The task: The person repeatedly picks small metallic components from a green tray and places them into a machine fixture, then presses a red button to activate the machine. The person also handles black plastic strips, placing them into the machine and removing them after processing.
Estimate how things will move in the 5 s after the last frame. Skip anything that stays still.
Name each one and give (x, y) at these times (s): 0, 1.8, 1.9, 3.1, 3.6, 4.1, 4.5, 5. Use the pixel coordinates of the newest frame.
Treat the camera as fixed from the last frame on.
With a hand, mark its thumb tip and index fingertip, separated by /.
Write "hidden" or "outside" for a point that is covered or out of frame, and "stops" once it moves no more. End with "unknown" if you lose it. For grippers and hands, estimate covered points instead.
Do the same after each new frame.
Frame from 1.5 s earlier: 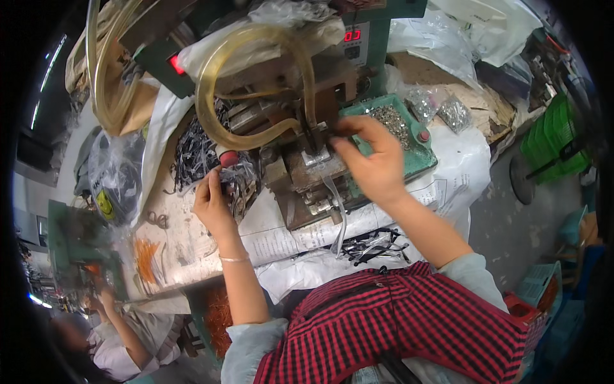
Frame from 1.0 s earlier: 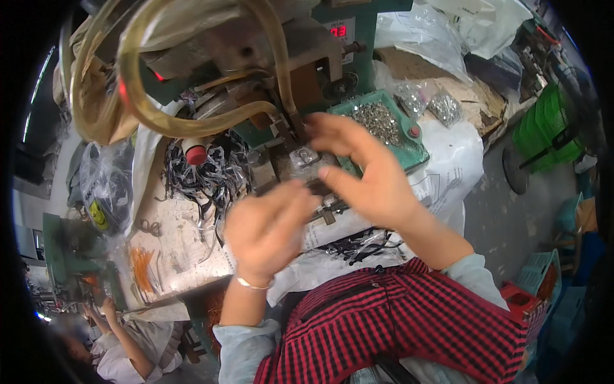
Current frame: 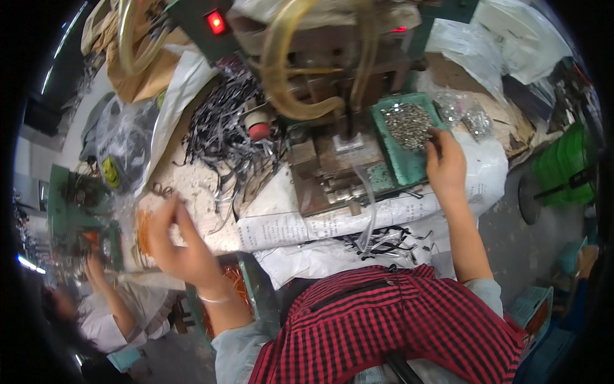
black plastic strip: hidden hidden hidden (211, 191) (230, 217) (361, 190) stops
left hand: (176, 203)/(177, 197) (363, 176)/(366, 173) (363, 178)/(366, 172) (213, 178)/(212, 181) (262, 186)/(255, 183) (370, 184)/(371, 183) (352, 214)/(360, 205) (203, 196)/(196, 198)
right hand: (430, 142)/(432, 133) (421, 151)/(424, 141) (418, 153)/(422, 144) (413, 152)/(410, 141) (352, 137)/(366, 102) (437, 133)/(444, 112) (419, 149)/(423, 147) (416, 141)/(413, 131)

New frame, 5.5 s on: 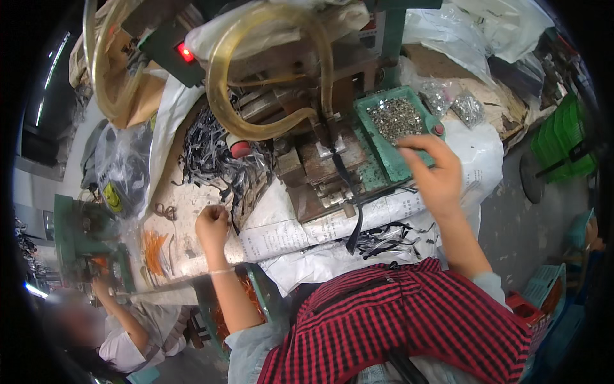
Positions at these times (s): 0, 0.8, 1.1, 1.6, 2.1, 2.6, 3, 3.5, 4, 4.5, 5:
grey plastic strip: hidden (349, 209) (353, 199) (361, 183) (358, 186) (356, 190) (354, 192) hidden hidden hidden hidden
grey plastic strip: hidden hidden hidden hidden hidden hidden (234, 209) (354, 206) (352, 199) (375, 184) (375, 184)
left hand: (221, 213)/(219, 211) (350, 201)/(351, 196) (354, 191)/(357, 190) (347, 222)/(345, 211) (228, 211)/(225, 209) (224, 216)/(222, 210) (219, 191)/(230, 190) (343, 190)/(352, 185) (349, 178)/(353, 175) (198, 196)/(200, 192) (216, 188)/(214, 187)
right hand: (406, 151)/(404, 142) (376, 144)/(367, 111) (427, 131)/(422, 117) (416, 147)/(417, 143) (422, 139)/(420, 130) (413, 143)/(409, 135) (340, 137)/(354, 102) (395, 148)/(388, 130) (416, 149)/(416, 141) (422, 132)/(417, 124) (422, 138)/(420, 133)

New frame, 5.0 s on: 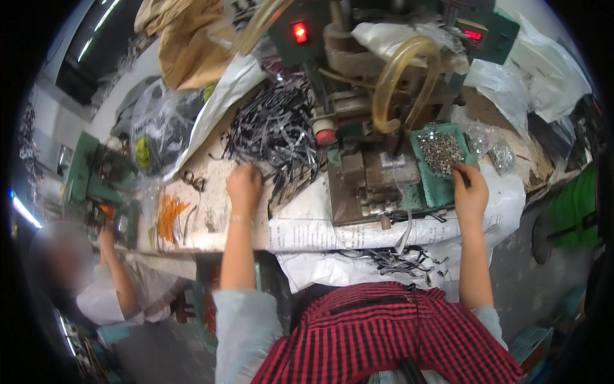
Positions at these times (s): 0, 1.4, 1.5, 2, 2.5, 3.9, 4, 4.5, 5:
black plastic strip: hidden hidden hidden hidden hidden (335, 169) (383, 228) (402, 213) (407, 212)
left hand: (252, 172)/(251, 171) (394, 196)/(402, 200) (393, 193)/(401, 195) (427, 361)/(457, 372) (236, 174)/(235, 165) (314, 153)/(330, 149) (367, 191)/(381, 202) (387, 176)/(402, 195) (387, 172)/(401, 190)
right hand: (459, 174)/(457, 169) (462, 169)/(462, 159) (453, 178)/(452, 171) (447, 171)/(453, 170) (446, 171)/(446, 164) (391, 177)/(406, 133) (409, 174)/(414, 137) (454, 164)/(456, 149) (449, 182)/(452, 174)

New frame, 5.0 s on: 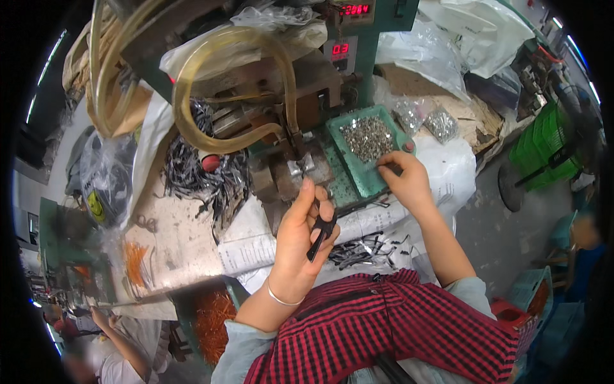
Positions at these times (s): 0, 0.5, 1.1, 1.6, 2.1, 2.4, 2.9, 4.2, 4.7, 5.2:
black plastic strip: hidden hidden hidden (195, 207) (260, 240) (321, 223) (328, 210) (327, 210) hidden hidden
grey plastic strip: hidden hidden hidden hidden hidden hidden hidden (198, 212) (231, 222) (319, 219)
left hand: (301, 179)/(319, 193) (213, 228)/(212, 226) (203, 203)/(202, 200) (192, 202)/(188, 193) (289, 214)/(281, 210) (332, 212)/(326, 206) (329, 224)/(326, 213) (197, 205)/(198, 199) (249, 204)/(251, 191) (318, 212)/(326, 206)
right hand: (383, 166)/(385, 157) (388, 164)/(387, 161) (414, 175)/(412, 168) (312, 156)/(321, 132) (316, 182)/(313, 139) (382, 162)/(375, 147) (380, 166)/(384, 162) (316, 151)/(320, 136) (307, 190)/(309, 135) (392, 147)/(389, 138)

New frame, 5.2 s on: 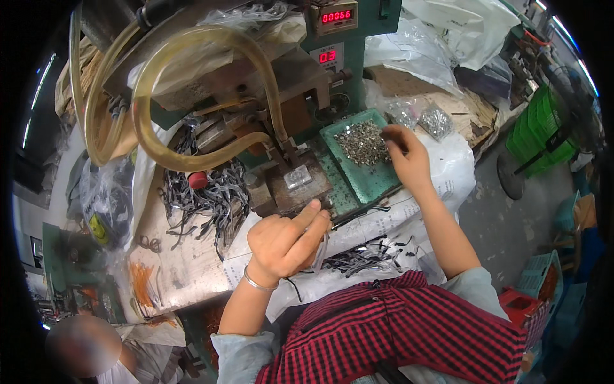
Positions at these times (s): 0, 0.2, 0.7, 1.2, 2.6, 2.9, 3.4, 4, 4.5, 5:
black plastic strip: hidden hidden hidden (183, 238) (322, 219) (323, 218) (332, 218) (332, 218) (323, 212) hidden
grey plastic strip: hidden hidden hidden hidden hidden hidden hidden (175, 225) (195, 221) (252, 223)
left hand: (320, 221)/(327, 215) (323, 218)/(327, 211) (171, 260)/(165, 259) (183, 238)/(181, 234) (326, 213)/(324, 210) (326, 214)/(326, 209) (171, 223)/(168, 215) (182, 238)/(180, 232) (184, 203)/(191, 196) (276, 212)/(278, 209)
right hand: (390, 149)/(386, 141) (384, 171)/(385, 164) (392, 160)/(390, 153) (409, 171)/(407, 165) (391, 153)/(389, 144) (379, 174)/(383, 169) (381, 165)/(384, 161) (377, 166)/(381, 163) (309, 163)/(312, 142) (322, 189)/(319, 146)

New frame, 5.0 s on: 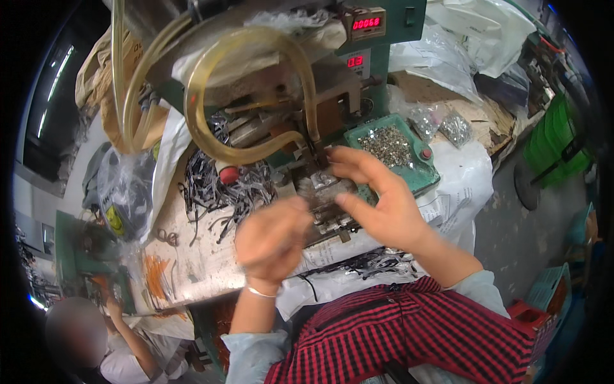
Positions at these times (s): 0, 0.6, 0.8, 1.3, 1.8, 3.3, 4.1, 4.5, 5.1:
grey plastic strip: (280, 221) (351, 224) (343, 224) (351, 220) (351, 220) hidden hidden hidden hidden
black plastic strip: hidden hidden hidden hidden (185, 224) (350, 219) stops
black plastic strip: hidden hidden hidden hidden hidden hidden (187, 222) (213, 234) (225, 224)
left hand: (303, 211)/(306, 208) (347, 207)/(348, 203) (349, 210)/(349, 205) (198, 230)/(198, 226) (191, 229)/(189, 226) (350, 213)/(354, 207) (196, 223)/(193, 226) (210, 229)/(211, 221) (217, 206)/(219, 196)
right hand: (347, 191)/(346, 149) (408, 174)/(407, 168) (399, 178)/(399, 171) (401, 162)/(399, 156) (423, 177)/(423, 169) (404, 174)/(404, 166) (406, 156)/(405, 148) (418, 189)/(416, 182) (329, 174)/(340, 142)

